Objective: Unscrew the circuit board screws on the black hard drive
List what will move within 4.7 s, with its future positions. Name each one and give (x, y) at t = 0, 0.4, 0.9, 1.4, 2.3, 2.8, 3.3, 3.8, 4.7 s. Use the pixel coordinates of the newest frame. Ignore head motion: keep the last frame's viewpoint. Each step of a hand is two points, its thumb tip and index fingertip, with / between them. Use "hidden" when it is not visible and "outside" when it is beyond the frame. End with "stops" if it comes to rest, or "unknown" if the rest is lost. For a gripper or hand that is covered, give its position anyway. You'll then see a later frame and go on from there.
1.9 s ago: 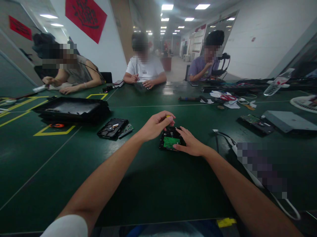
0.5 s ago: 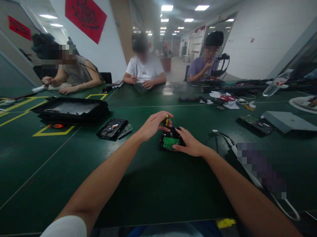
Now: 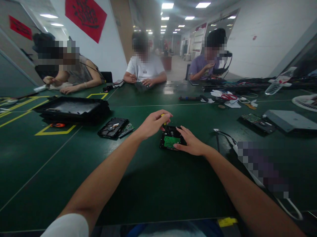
left hand: (171, 115)/(172, 118) (169, 112)/(172, 118) (172, 115)/(171, 121) (167, 111)/(169, 119) (169, 112)/(171, 118) (167, 110)/(171, 117) (171, 115)/(173, 117) (170, 113)/(174, 119) (168, 113)/(168, 115)

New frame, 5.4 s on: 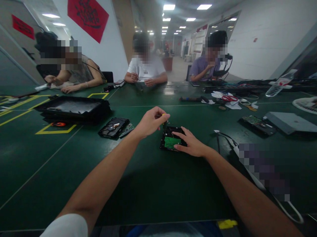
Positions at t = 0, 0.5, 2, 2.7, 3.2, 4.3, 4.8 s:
yellow and black screwdriver: (165, 122) (167, 121) (167, 122) (167, 121) (167, 121) (161, 125) (148, 141)
left hand: (171, 115)/(166, 117) (170, 113)/(172, 113) (171, 114)/(171, 114) (172, 116)/(172, 114) (173, 118)/(171, 117) (168, 111)/(167, 116) (165, 126)/(165, 125)

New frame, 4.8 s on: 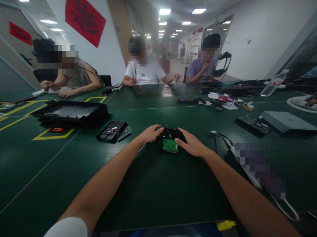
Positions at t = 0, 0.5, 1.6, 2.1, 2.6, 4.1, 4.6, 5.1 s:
left hand: (163, 128)/(162, 127) (166, 129)/(165, 129) (162, 128)/(159, 133) (170, 126)/(169, 122) (168, 123)/(168, 123) (160, 124)/(160, 124) (159, 122)/(159, 123) (161, 129)/(161, 130)
right hand: (175, 141)/(177, 127) (171, 159)/(176, 130) (180, 138)/(181, 128) (185, 130)/(188, 139) (184, 131)/(185, 139) (182, 128)/(182, 136) (183, 129)/(182, 136) (184, 128)/(184, 130)

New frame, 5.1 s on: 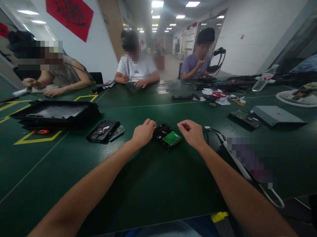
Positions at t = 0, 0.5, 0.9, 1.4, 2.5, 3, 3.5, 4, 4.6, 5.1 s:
yellow and black screwdriver: hidden hidden hidden hidden (137, 148) (132, 149) stops
left hand: (155, 127)/(155, 128) (164, 144)/(167, 142) (162, 143)/(165, 142) (164, 145)/(166, 144) (166, 146)/(163, 140) (163, 146)/(161, 134) stops
right hand: (178, 125)/(178, 127) (167, 140)/(166, 139) (167, 143)/(167, 142) (167, 145)/(168, 145) (175, 133)/(175, 134) (171, 139)/(171, 140) (171, 140)/(171, 141) (171, 139)/(171, 141) (172, 138)/(171, 140) (179, 128)/(179, 126)

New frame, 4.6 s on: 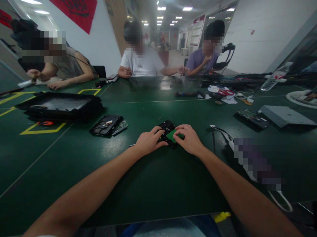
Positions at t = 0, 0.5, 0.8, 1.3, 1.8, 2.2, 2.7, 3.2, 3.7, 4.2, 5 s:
yellow and black screwdriver: (134, 145) (136, 145) (165, 139) (181, 124) (202, 117) (196, 116) (195, 117) (196, 117) (197, 116) (199, 115) (188, 121)
left hand: (167, 142)/(165, 131) (168, 144)/(166, 130) (167, 143)/(169, 128) (163, 133)/(161, 123) (167, 138)/(166, 135) (171, 149)/(174, 133) (172, 149)/(174, 135) (175, 150)/(172, 138) (168, 149)/(171, 136) (171, 148)/(171, 134) (170, 148)/(172, 133)
right hand: (176, 135)/(175, 136) (184, 125)/(183, 122) (167, 142)/(167, 135) (188, 121)/(189, 119) (201, 115)/(203, 107) (193, 118)/(197, 106) (192, 119)/(197, 107) (193, 119)/(199, 107) (193, 119)/(200, 107) (193, 118)/(203, 106) (184, 125)/(192, 112)

